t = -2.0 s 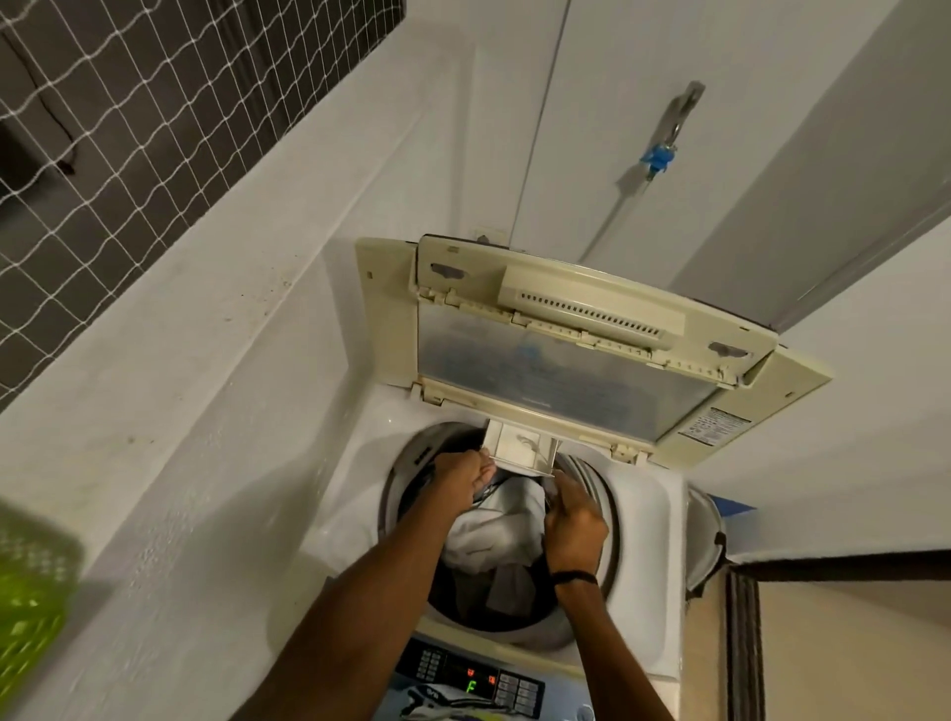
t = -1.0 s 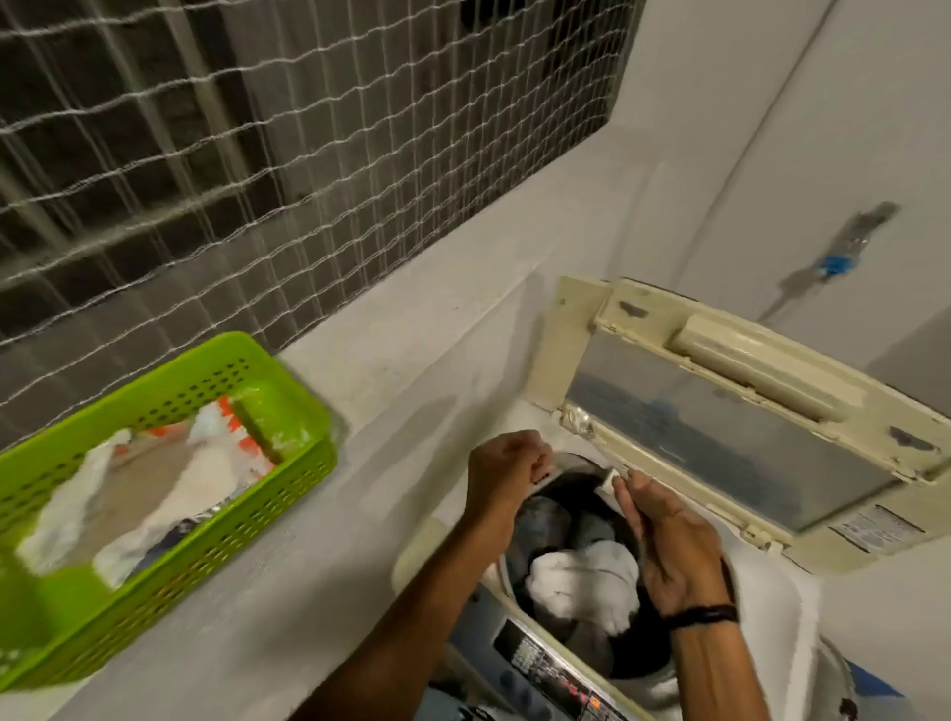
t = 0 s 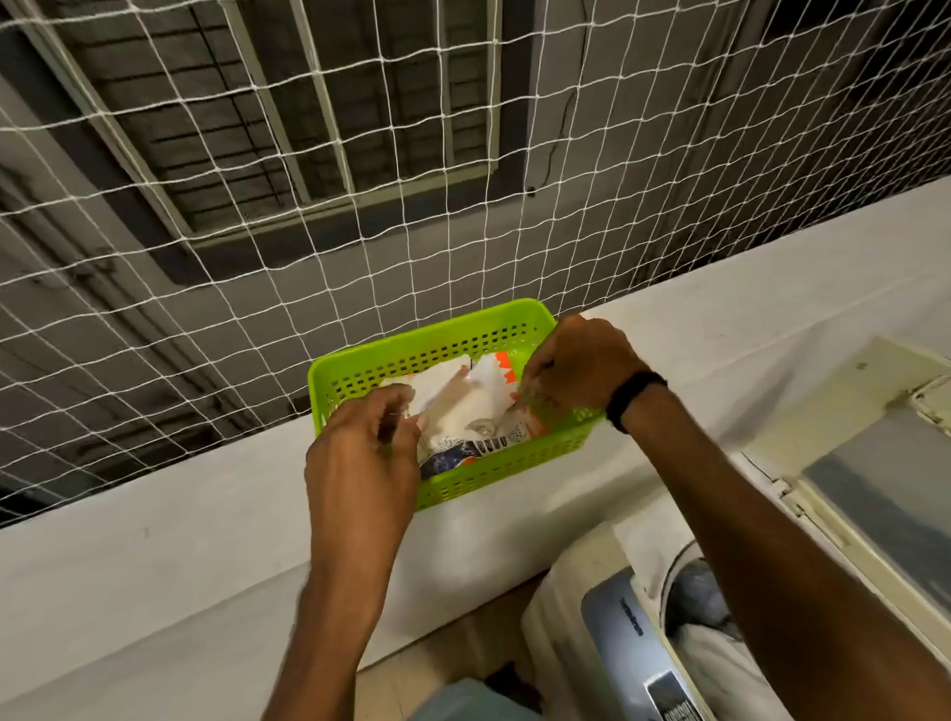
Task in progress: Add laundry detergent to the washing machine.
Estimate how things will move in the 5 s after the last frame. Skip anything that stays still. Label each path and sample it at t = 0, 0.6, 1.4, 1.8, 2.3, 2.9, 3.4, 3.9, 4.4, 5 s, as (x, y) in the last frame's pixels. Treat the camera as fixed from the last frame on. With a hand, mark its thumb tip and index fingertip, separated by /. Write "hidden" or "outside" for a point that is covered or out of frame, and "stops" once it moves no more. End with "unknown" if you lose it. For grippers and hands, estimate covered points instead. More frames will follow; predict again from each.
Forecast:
metal spoon: (505, 407) (501, 401) (517, 387) (526, 390) (613, 402) outside (911, 645) (914, 652) (908, 660) (759, 445)
left hand: (415, 414)/(410, 390) (417, 409)/(412, 393) (422, 405)/(419, 391) (423, 405)/(419, 392) (522, 395)/(531, 390) (824, 538)/(824, 534) (831, 616)/(837, 600) (824, 616)/(829, 594) (828, 598)/(828, 574) (687, 449)/(705, 443)
right hand: (532, 368)/(533, 360) (532, 377)/(541, 374) (557, 369)/(553, 373) (572, 375)/(565, 383) (684, 411)/(675, 412) outside (928, 703)/(922, 666) (918, 717)/(914, 674) (927, 704)/(926, 695) (827, 506)/(808, 483)

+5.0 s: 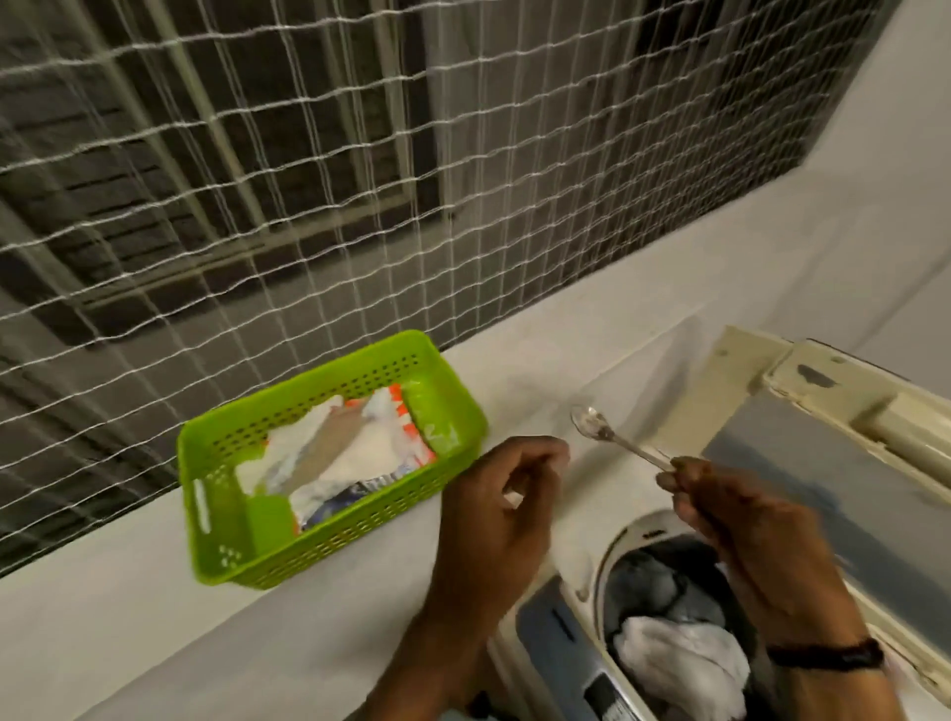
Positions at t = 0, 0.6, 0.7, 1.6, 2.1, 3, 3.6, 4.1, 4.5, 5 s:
metal spoon: (624, 442) (371, 435) (365, 438) (372, 444) (510, 438) (839, 615) (811, 610) (809, 597) (664, 435) (397, 423)
left hand: (541, 460)/(555, 451) (276, 465)/(268, 448) (278, 470)/(276, 457) (268, 451)/(263, 445) (364, 427)/(372, 416) (732, 582)/(734, 591) (731, 601)/(734, 562) (726, 575)/(729, 546) (619, 499)/(623, 477) (279, 473)/(279, 443)
right hand: (683, 489)/(667, 471) (406, 409)/(394, 428) (403, 419)/(388, 438) (426, 423)/(425, 431) (585, 437)/(569, 433) (865, 659)/(850, 651) (808, 668)/(813, 640) (835, 644)/(833, 637) (730, 489)/(708, 471) (432, 396)/(423, 403)

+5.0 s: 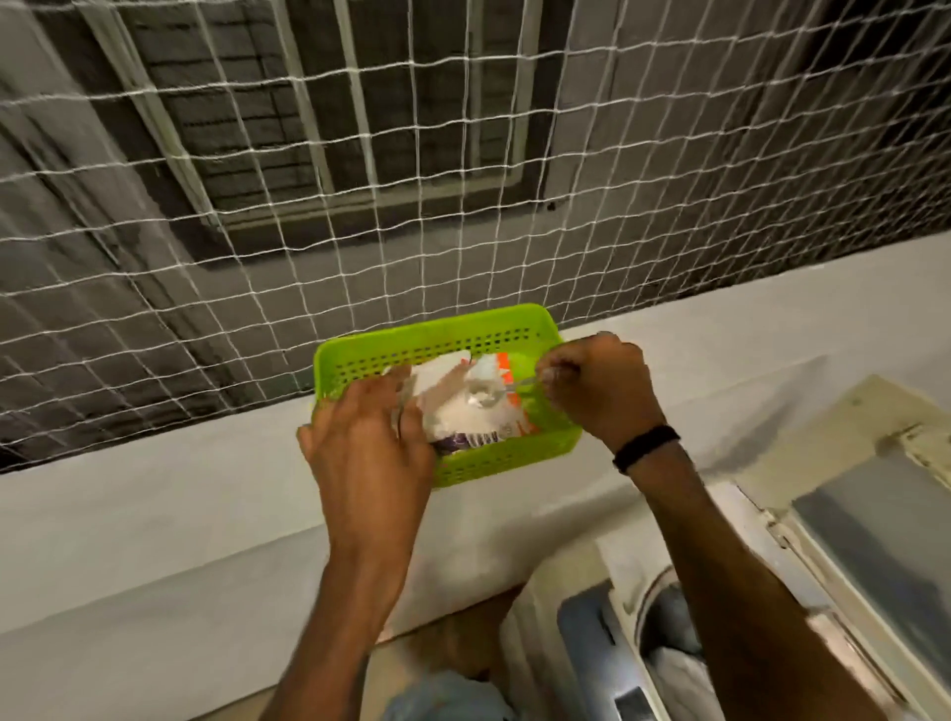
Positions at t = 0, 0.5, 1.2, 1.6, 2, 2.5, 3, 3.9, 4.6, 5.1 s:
metal spoon: (508, 388) (495, 416) (540, 404) (711, 470) (922, 653) (910, 705) (897, 694) (748, 491) (475, 398) (478, 419)
left hand: (406, 404)/(409, 378) (400, 405)/(403, 395) (433, 394)/(441, 383) (599, 441)/(604, 429) (768, 571)/(769, 558) (824, 646)/(824, 648) (795, 650)/(801, 652) (701, 574)/(714, 582) (552, 544)/(567, 547) (551, 554)/(558, 553)
right hand: (549, 370)/(536, 375) (536, 394)/(528, 403) (609, 407)/(598, 409) (800, 509)/(786, 503) outside outside outside (833, 552)/(808, 536) (522, 375)/(510, 383) (517, 406)/(503, 410)

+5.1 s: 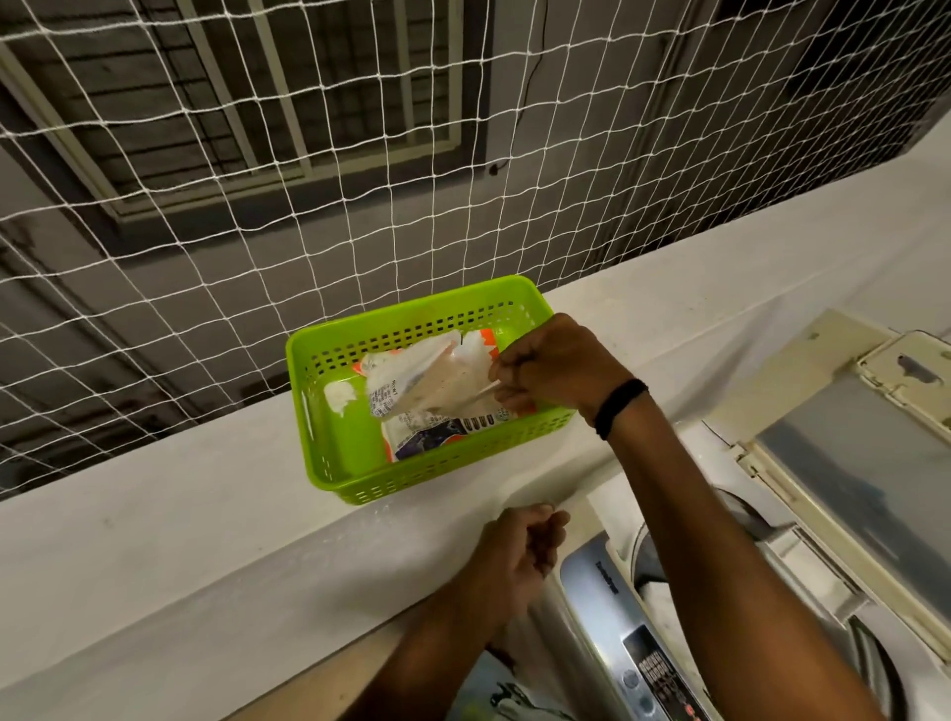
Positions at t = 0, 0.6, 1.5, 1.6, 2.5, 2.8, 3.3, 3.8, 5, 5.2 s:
metal spoon: (473, 395) (476, 386) (826, 468) (887, 518) (868, 599) (868, 597) (820, 492) (493, 384) (472, 384) (472, 384)
left hand: (556, 518)/(561, 516) (564, 516)/(571, 512) (698, 540)/(707, 545) (722, 549)/(727, 552) (782, 561)/(791, 571) (785, 556)/(794, 565) (727, 492)/(737, 496) (614, 482)/(621, 484) (584, 490)/(592, 491) (624, 499)/(633, 504)
right hand: (511, 377)/(498, 383) (538, 372)/(536, 385) (908, 516)/(902, 512) outside/(945, 568) (876, 636)/(887, 616) (916, 644)/(910, 631) (877, 542)/(872, 529) (561, 371)/(551, 373) (656, 364)/(637, 370) (764, 437)/(745, 437)

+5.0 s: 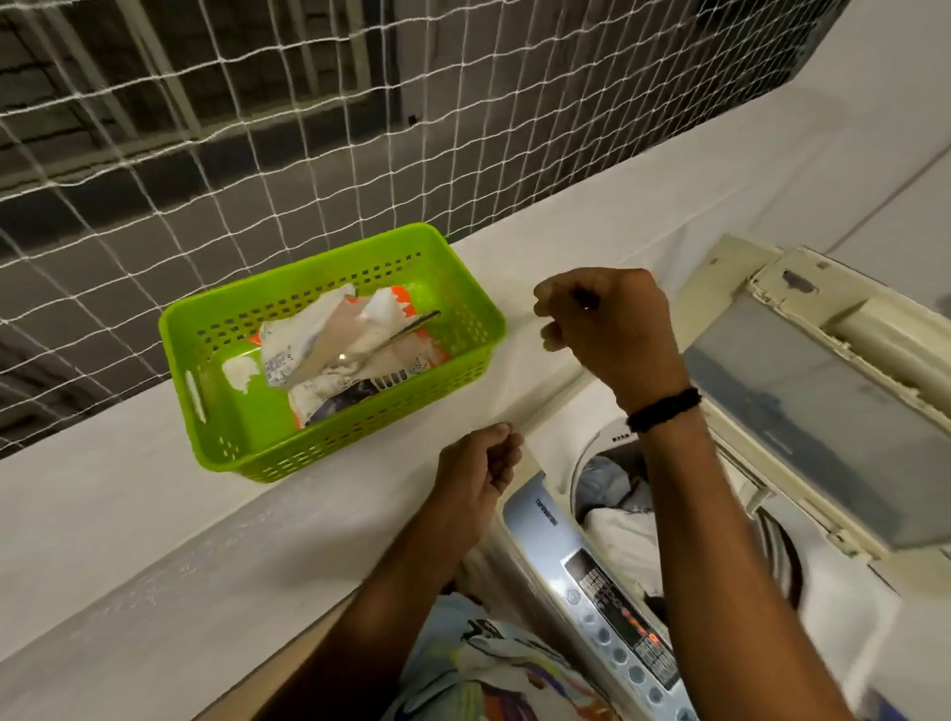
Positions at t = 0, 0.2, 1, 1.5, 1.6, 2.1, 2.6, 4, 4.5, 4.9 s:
white detergent drawer: (743, 480) (740, 479) (731, 474) (723, 475) (723, 475) (727, 472) stops
left hand: (509, 434)/(518, 434) (549, 436)/(557, 439) (720, 467)/(704, 475) (704, 475)/(697, 475) (704, 475)/(700, 475) (714, 466)/(707, 465) (721, 460)/(718, 459) (716, 456)/(714, 459) stops
right hand: (558, 299)/(540, 307) (665, 358)/(648, 360) (746, 500)/(746, 504) (735, 505)/(740, 507) (736, 504)/(741, 505) (746, 493)/(748, 500) (746, 494)/(757, 506) (740, 491)/(754, 484) (739, 490)/(747, 498) (739, 491)/(745, 494)

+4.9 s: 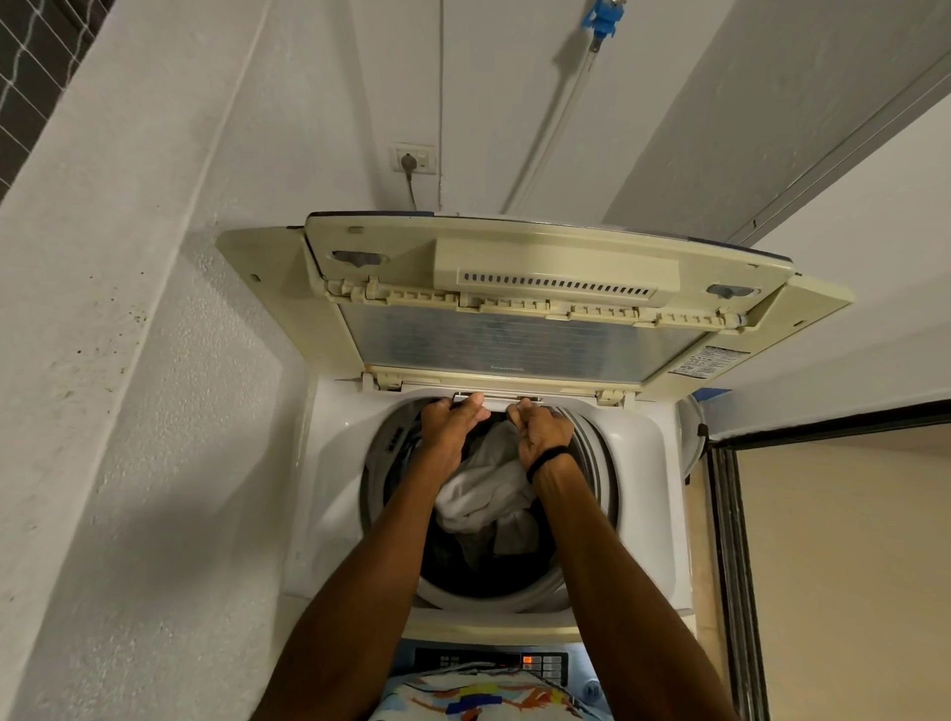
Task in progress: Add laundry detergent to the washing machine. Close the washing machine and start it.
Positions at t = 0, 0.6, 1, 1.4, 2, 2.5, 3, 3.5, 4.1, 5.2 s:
folding washing machine lid: (523, 312) (523, 312) (523, 312) (523, 312) (526, 316) (525, 472) (498, 496) stops
left hand: (479, 397)/(476, 402) (480, 397)/(477, 404) (477, 397)/(475, 413) (463, 415)/(463, 418) (530, 238)/(481, 232) (519, 614)/(445, 562) (465, 631)/(439, 619) outside/(427, 678) outside outside/(397, 668)
right hand: (518, 413)/(526, 404) (518, 408)/(528, 401) (519, 415)/(529, 407) (505, 425)/(507, 428) (588, 240)/(607, 241) (543, 609)/(588, 572) (527, 637)/(525, 634) outside/(560, 687) outside/(579, 715) outside/(586, 716)

